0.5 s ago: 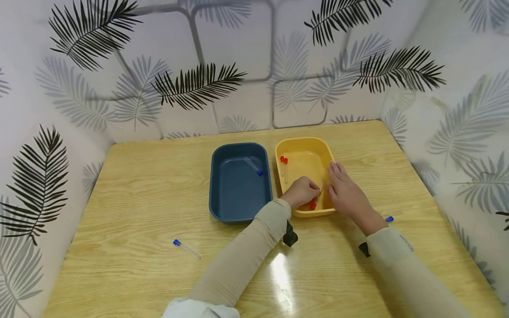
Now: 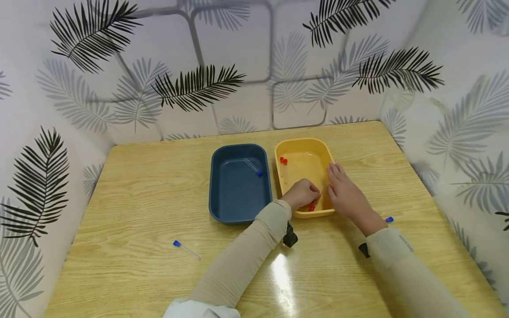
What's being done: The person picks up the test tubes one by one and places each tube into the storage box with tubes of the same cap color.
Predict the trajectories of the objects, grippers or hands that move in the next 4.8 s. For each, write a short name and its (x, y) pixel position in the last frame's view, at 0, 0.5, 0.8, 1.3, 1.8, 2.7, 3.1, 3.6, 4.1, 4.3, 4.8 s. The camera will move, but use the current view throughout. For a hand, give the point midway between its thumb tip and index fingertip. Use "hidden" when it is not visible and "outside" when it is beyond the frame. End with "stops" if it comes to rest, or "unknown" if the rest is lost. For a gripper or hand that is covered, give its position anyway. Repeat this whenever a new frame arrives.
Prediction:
left hand: (316, 192) (315, 189) (314, 180) (315, 176) (297, 183) (230, 185) (228, 193) (228, 198) unknown

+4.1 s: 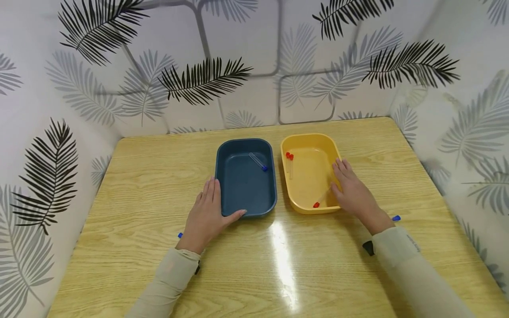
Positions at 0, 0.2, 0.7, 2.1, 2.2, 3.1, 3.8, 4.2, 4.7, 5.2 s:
clear test tube with blue cap: (386, 221) (386, 221) (386, 221) (386, 221) (386, 221) (380, 217) (394, 201) (373, 188) (332, 180) (289, 179)
right hand: (327, 172) (326, 171) (345, 167) (369, 220) (370, 220) (368, 217) (375, 190) (360, 178) (323, 172) (284, 171)

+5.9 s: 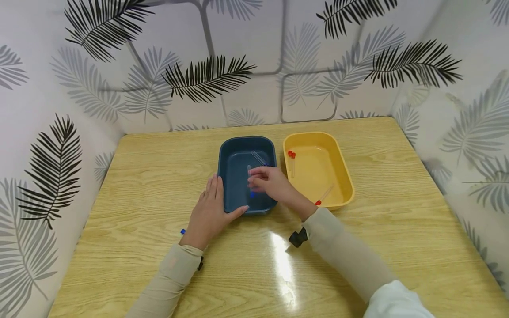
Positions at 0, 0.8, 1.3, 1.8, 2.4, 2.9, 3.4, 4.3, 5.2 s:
clear test tube with blue cap: (251, 182) (230, 190) stops
right hand: (250, 176) (233, 182) (232, 184) (232, 185) (236, 177) (253, 169) (266, 176) (266, 181) (266, 181)

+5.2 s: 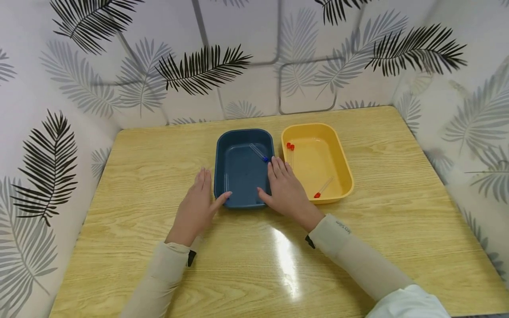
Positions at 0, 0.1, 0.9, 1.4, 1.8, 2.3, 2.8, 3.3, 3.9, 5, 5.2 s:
clear test tube with blue cap: (192, 233) (192, 233) (192, 233) (193, 231) (191, 230) (191, 225) (194, 203) (207, 175) (236, 170) (245, 177) (246, 177)
left hand: (222, 182) (215, 183) (187, 222) (195, 226) (198, 222) (197, 220) (201, 197) (216, 172) (242, 165) (249, 172) (249, 172)

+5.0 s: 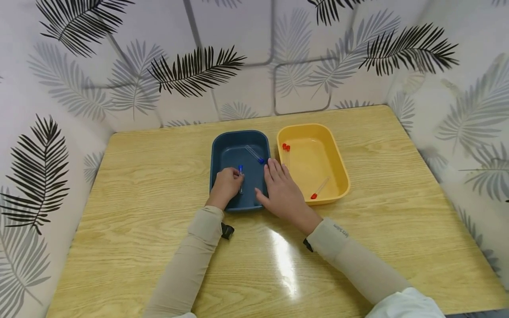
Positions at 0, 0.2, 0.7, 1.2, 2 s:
clear test tube with blue cap: (241, 179) (241, 180) (242, 180) (259, 179) (259, 179)

